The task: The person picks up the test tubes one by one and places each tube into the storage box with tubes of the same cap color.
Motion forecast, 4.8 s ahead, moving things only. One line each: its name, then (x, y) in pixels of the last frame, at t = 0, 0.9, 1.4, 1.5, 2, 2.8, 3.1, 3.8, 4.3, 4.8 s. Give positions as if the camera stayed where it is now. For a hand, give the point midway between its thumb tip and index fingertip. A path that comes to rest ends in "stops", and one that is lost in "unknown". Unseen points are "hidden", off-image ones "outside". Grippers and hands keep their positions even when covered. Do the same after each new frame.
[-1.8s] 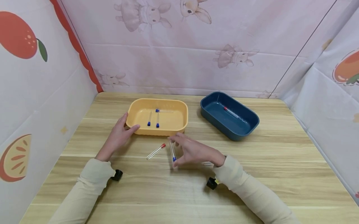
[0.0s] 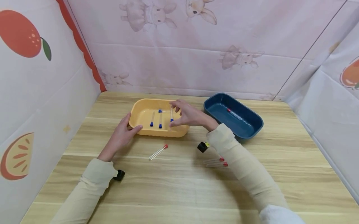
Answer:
blue-capped test tube: (172, 114) (169, 116) (167, 118) (167, 118) stops
right hand: (167, 114) (164, 116) (162, 119) (162, 118) (161, 120) (162, 120) (162, 116) (172, 106) (188, 103) (201, 104)

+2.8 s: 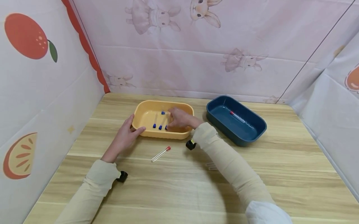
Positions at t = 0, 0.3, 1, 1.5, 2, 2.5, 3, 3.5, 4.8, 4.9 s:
right hand: (165, 122) (165, 117) (175, 108) (191, 105) (205, 106) (227, 114) (247, 118) (256, 125) (251, 132) (251, 131)

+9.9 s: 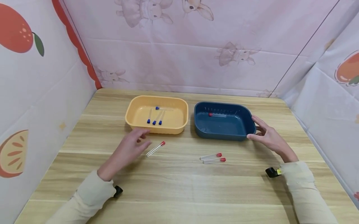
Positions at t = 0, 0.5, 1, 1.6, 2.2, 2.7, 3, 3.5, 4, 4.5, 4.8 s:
red-capped test tube: (155, 149) (155, 149) (156, 148) (160, 153) (160, 153) (161, 153) (161, 153) (161, 154) (172, 151) (190, 143) (198, 136)
left hand: (148, 136) (155, 143) (156, 145) (160, 150) (161, 146) (160, 152) (161, 153) (161, 154) (172, 152) (190, 143) (198, 136)

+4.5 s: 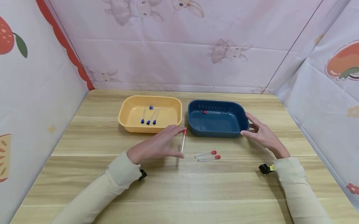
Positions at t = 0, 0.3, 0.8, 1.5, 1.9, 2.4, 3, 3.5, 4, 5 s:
red-capped test tube: (183, 142) (191, 134) (200, 121) (213, 114) (217, 113) (223, 114) (225, 118) (224, 123) stops
left hand: (184, 142) (191, 135) (199, 122) (213, 114) (216, 113) (222, 115) (223, 119) (223, 124) (222, 116) (213, 125)

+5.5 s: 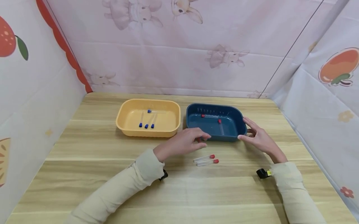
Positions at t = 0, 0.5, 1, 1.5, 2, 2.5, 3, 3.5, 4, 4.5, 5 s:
red-capped test tube: (204, 159) (204, 159) (204, 159) (204, 158) (203, 158) (199, 156) (195, 157) stops
left hand: (206, 142) (205, 151) (205, 153) (203, 155) (202, 156) (198, 155) (193, 156) (191, 155) (193, 151) (193, 156) (192, 157)

